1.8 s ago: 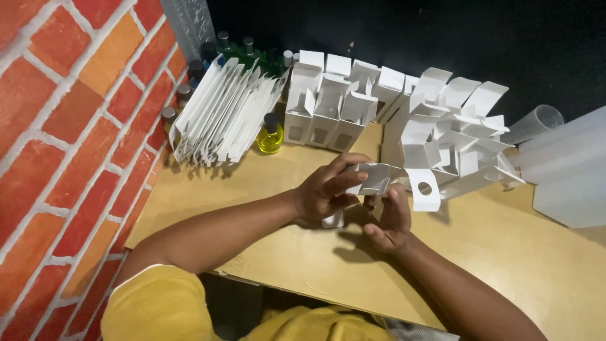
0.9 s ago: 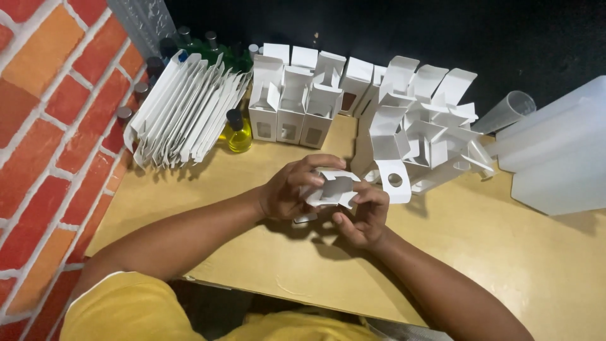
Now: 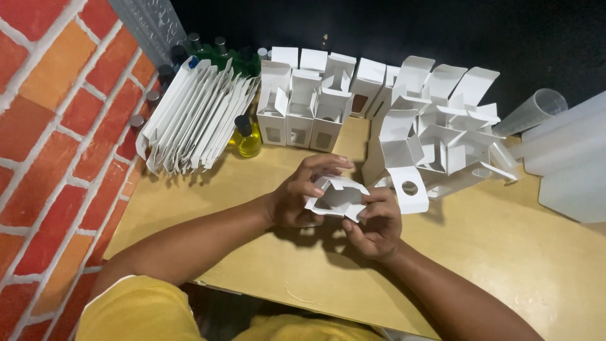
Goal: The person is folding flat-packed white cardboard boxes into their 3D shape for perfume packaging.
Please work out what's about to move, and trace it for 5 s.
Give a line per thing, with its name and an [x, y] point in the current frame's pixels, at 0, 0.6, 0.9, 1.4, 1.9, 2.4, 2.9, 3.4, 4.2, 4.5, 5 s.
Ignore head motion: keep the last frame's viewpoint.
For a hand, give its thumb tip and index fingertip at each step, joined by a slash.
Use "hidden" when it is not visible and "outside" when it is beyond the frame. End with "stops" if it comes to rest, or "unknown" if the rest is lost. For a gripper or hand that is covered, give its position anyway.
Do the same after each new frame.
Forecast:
left hand: [323, 223]/[324, 195] [323, 222]/[325, 196] [326, 216]/[335, 191] [326, 222]/[331, 183] [325, 218]/[328, 188] [327, 217]/[331, 186] [327, 235]/[334, 181] [336, 218]/[335, 183] [335, 221]/[334, 201] [336, 223]/[333, 203] [340, 219]/[338, 185]
right hand: [350, 222]/[369, 216] [342, 226]/[361, 219] [342, 220]/[361, 196] [335, 220]/[349, 192] [332, 219]/[356, 197] [325, 224]/[337, 201] [336, 215]/[335, 216] [333, 212]/[339, 204] [334, 213]/[345, 191] [332, 215]/[344, 197] [335, 214]/[344, 200]

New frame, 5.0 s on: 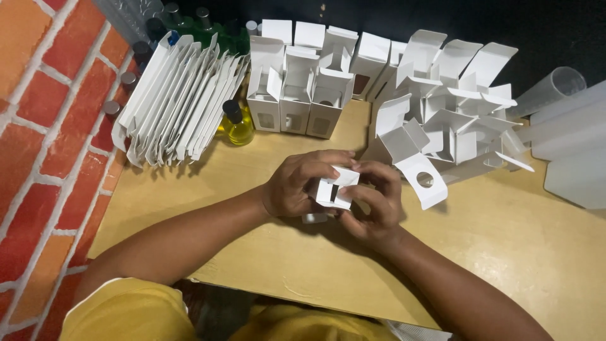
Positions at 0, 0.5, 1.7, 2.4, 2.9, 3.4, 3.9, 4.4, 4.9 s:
left hand: [341, 216]/[338, 178] [331, 213]/[341, 177] [341, 205]/[337, 183] [339, 206]/[340, 192] [340, 205]/[335, 188] [317, 225]/[331, 167] [334, 225]/[330, 149] [334, 231]/[338, 161] [333, 231]/[333, 168]
right hand: [334, 207]/[345, 192] [340, 202]/[361, 176] [342, 204]/[347, 190] [341, 202]/[343, 196] [342, 205]/[340, 196] [342, 208]/[345, 186] [338, 201]/[339, 191] [338, 209]/[335, 196] [331, 213]/[348, 198]

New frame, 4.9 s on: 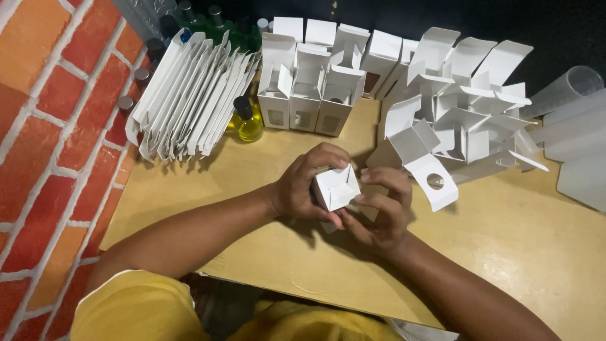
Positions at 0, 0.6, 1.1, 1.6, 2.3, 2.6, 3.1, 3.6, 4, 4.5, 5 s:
white cardboard perfume box with window: [337, 189] [323, 171] [311, 176] [335, 184] [348, 192] [343, 180] [338, 172] [338, 178] [337, 178] [341, 171] [340, 181]
left hand: [341, 229]/[342, 165] [301, 185]/[320, 131] [274, 124]/[307, 120] [307, 141]/[324, 131] [330, 232]/[337, 153] [341, 230]/[336, 151] [330, 221]/[319, 140] [343, 214]/[340, 161] [298, 227]/[345, 150] [336, 188]/[328, 126] [336, 201]/[346, 167]
right hand: [340, 211]/[357, 196] [332, 209]/[357, 169] [336, 228]/[330, 202] [338, 235]/[352, 200] [360, 215]/[362, 175] [355, 212]/[380, 167] [350, 206]/[369, 170] [348, 211]/[357, 190] [354, 201]/[341, 214] [350, 203]/[367, 165] [345, 197]/[350, 173]

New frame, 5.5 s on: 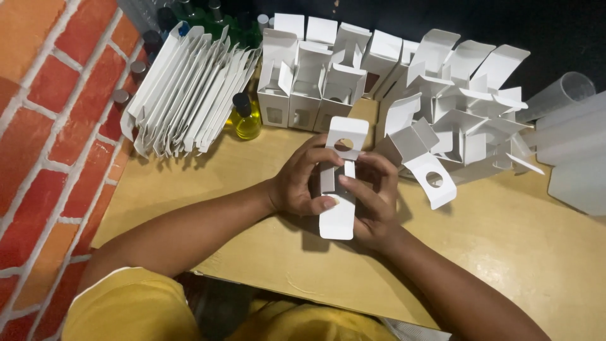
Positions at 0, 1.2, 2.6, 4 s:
white cardboard perfume box with window: [338, 181] [339, 189] [328, 196] [336, 192]
left hand: [333, 202]/[338, 166] [321, 186]/[331, 172] [321, 202]/[329, 177] [314, 197]/[327, 176]
right hand: [330, 211]/[339, 179] [345, 205]/[365, 188] [329, 231]/[331, 198] [344, 204]/[346, 185]

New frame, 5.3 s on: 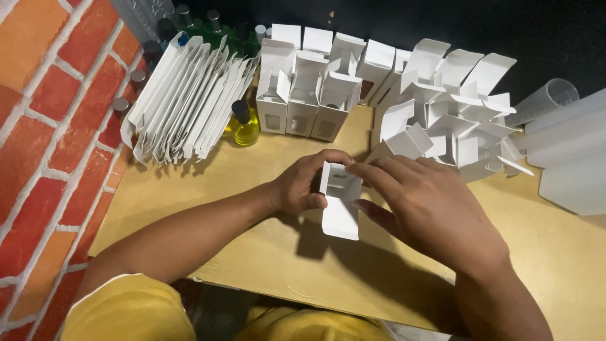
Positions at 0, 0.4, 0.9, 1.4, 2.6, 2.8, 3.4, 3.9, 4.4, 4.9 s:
white cardboard perfume box with window: [339, 191] [336, 186] [332, 182] [335, 184] [338, 170] [340, 166] [331, 166] [356, 144] [287, 126] [272, 130]
left hand: [324, 204]/[350, 165] [306, 191]/[349, 156] [328, 177]/[348, 140] [318, 187]/[347, 148] [336, 193]/[341, 133] [346, 190]/[337, 129] [343, 186]/[328, 144] [350, 183]/[348, 168] [348, 234]/[332, 228] [339, 228]/[317, 223]
right hand: [360, 201]/[350, 168] [348, 200]/[344, 177] [340, 241]/[343, 183] [350, 205]/[342, 164] [366, 180]/[373, 176] [379, 170]/[374, 140] [324, 186]/[334, 128] [357, 162]/[359, 89] [303, 152]/[273, 99] [291, 151]/[282, 73]

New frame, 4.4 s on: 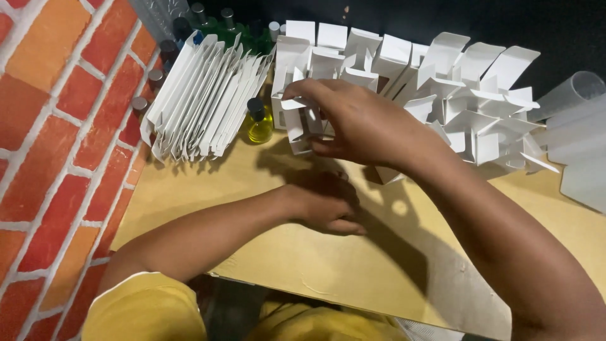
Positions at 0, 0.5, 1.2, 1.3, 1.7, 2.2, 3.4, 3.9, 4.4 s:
white cardboard perfume box with window: [303, 123] [288, 125] stops
white cardboard perfume box with open flaps: [393, 171] [393, 171] [393, 171] [393, 171] [412, 149] [411, 146] [419, 144] stops
left hand: [363, 231]/[347, 225] [354, 225]/[332, 220] [374, 190]/[369, 156] [377, 188]/[371, 141] [394, 183]/[384, 135] [387, 175]/[381, 138] [388, 170]/[376, 161] [384, 192]/[362, 191] [385, 192]/[364, 192]
right hand: [319, 149]/[290, 96] [309, 148]/[302, 69] [345, 255]/[338, 249] [350, 260]/[341, 253] [345, 278]/[347, 268] [388, 260]/[383, 252] [383, 254]/[379, 244] [384, 248]/[379, 241] [338, 277]/[351, 265]

